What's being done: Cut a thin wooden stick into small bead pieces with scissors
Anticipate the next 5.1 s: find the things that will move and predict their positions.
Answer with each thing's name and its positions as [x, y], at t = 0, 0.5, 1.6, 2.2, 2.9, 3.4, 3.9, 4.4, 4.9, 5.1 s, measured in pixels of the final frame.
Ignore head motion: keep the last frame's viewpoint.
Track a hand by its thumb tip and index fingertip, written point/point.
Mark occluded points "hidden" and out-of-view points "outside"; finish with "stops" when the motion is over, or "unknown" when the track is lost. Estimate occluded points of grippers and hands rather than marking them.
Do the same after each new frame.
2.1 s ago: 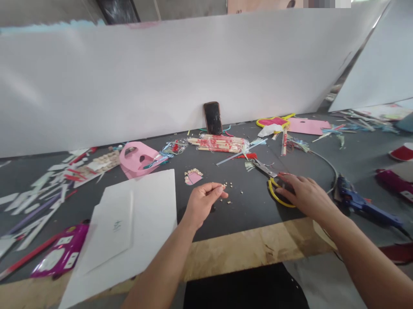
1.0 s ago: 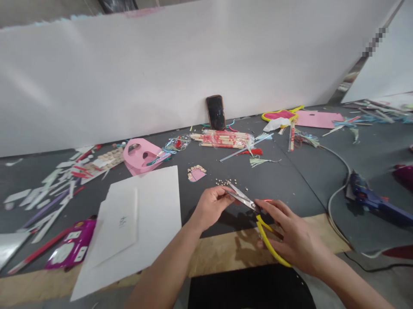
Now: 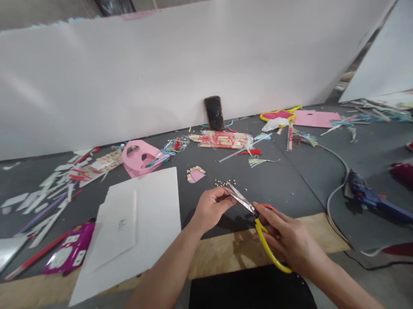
left hand: [239, 197]/[239, 199] [239, 202]/[240, 204] [238, 197]/[240, 201] [238, 200]/[239, 207] [237, 198]/[240, 202] [240, 200]/[243, 205] stops
right hand: [265, 227]/[253, 204] [256, 241]/[254, 204] [257, 227]/[250, 205] [255, 230]/[249, 206] [255, 227]/[250, 205] [258, 226]/[252, 202] [255, 224]/[258, 208] [255, 223]/[259, 220] [266, 224]/[259, 219] [263, 224]/[257, 217]

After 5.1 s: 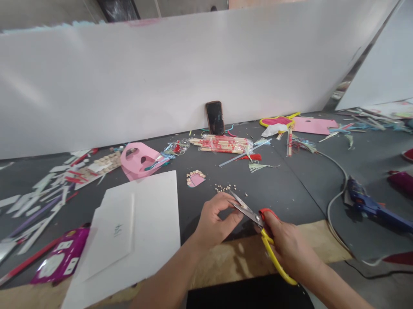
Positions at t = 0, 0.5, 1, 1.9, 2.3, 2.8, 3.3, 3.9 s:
scissors with yellow and red handles: [262, 227] [260, 226] [261, 226] [260, 224] [260, 225] [259, 223] [260, 225] [255, 216]
left hand: [242, 210]/[245, 213] [241, 209]/[245, 213] [244, 208]/[247, 218] [241, 209]/[247, 216] [243, 207]/[246, 217] [239, 206]/[242, 209] [242, 209]/[244, 213] [237, 201]/[238, 204]
right hand: [265, 231]/[258, 223] [254, 238]/[262, 227] [261, 230]/[260, 226] [255, 237]/[262, 227] [265, 233]/[260, 226] [251, 236]/[260, 225] [256, 227]/[261, 227] [254, 220]/[254, 219]

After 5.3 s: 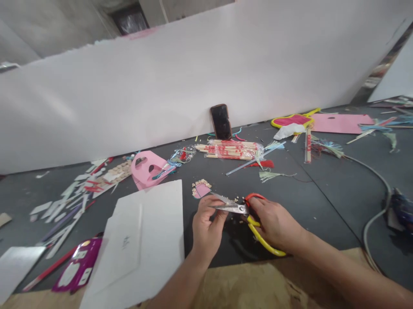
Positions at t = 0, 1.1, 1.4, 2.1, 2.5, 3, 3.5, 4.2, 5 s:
scissors with yellow and red handles: [249, 213] [271, 269] [270, 269] [268, 265] [267, 264] [268, 266] [267, 265] [269, 259] [272, 258]
thin wooden stick: [225, 206] [242, 246] [244, 248] [243, 244] [242, 244] [241, 244] [243, 249] [242, 245] [240, 245]
left hand: [225, 207]/[227, 208] [240, 246]/[250, 250] [245, 249]/[253, 257] [241, 247]/[250, 250] [243, 245]/[251, 254] [239, 246]/[248, 250] [244, 251]/[253, 261] [241, 246]/[249, 250] [242, 246]/[253, 252]
right hand: [248, 216]/[248, 212] outside/[265, 261] [267, 284]/[264, 263] [261, 296]/[266, 262] [265, 278]/[264, 261] [265, 287]/[264, 262] [264, 281]/[265, 263] [267, 287]/[265, 254] [273, 280]/[267, 250]

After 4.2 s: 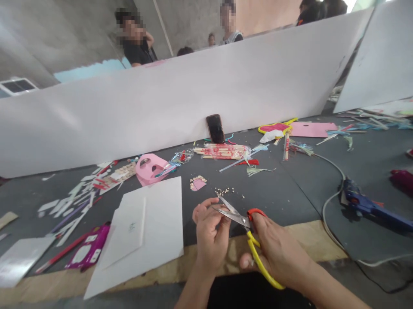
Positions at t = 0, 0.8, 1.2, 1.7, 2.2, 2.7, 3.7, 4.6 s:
right hand: [246, 246]/[246, 224] [251, 241]/[247, 221] [248, 235]/[246, 223] [248, 245]/[245, 220] [246, 234]/[245, 223] [246, 242]/[246, 219] [244, 247]/[246, 222] [243, 248]/[245, 223]

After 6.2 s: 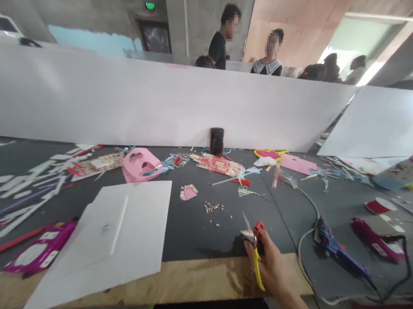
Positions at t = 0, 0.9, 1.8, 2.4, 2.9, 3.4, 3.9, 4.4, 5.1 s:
scissors with yellow and red handles: [256, 243] [241, 230] [234, 243] [237, 248] [234, 246] stops
right hand: [248, 240]/[251, 232] [237, 237]/[241, 228] [228, 256]/[233, 240] [230, 263]/[231, 228] [234, 258]/[229, 224] [234, 251]/[227, 226] [228, 255]/[226, 227] [227, 259]/[225, 226] [232, 252]/[225, 228]

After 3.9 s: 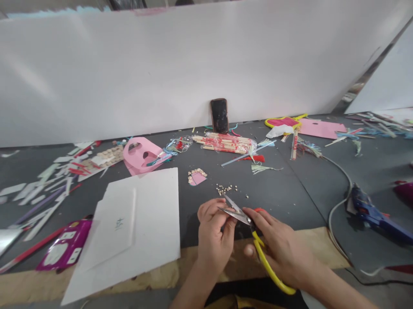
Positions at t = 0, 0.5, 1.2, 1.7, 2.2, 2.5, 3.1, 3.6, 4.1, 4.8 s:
left hand: [231, 213]/[237, 213] [234, 217]/[241, 219] [232, 212]/[238, 215] [232, 215]/[240, 219] stops
right hand: [250, 240]/[244, 210] [249, 244]/[243, 210] [254, 237]/[243, 212] [249, 252]/[245, 208] [261, 239]/[244, 209] [251, 238]/[244, 212] [258, 242]/[243, 210] [256, 244]/[244, 208] [249, 234]/[241, 214] [249, 256]/[244, 210]

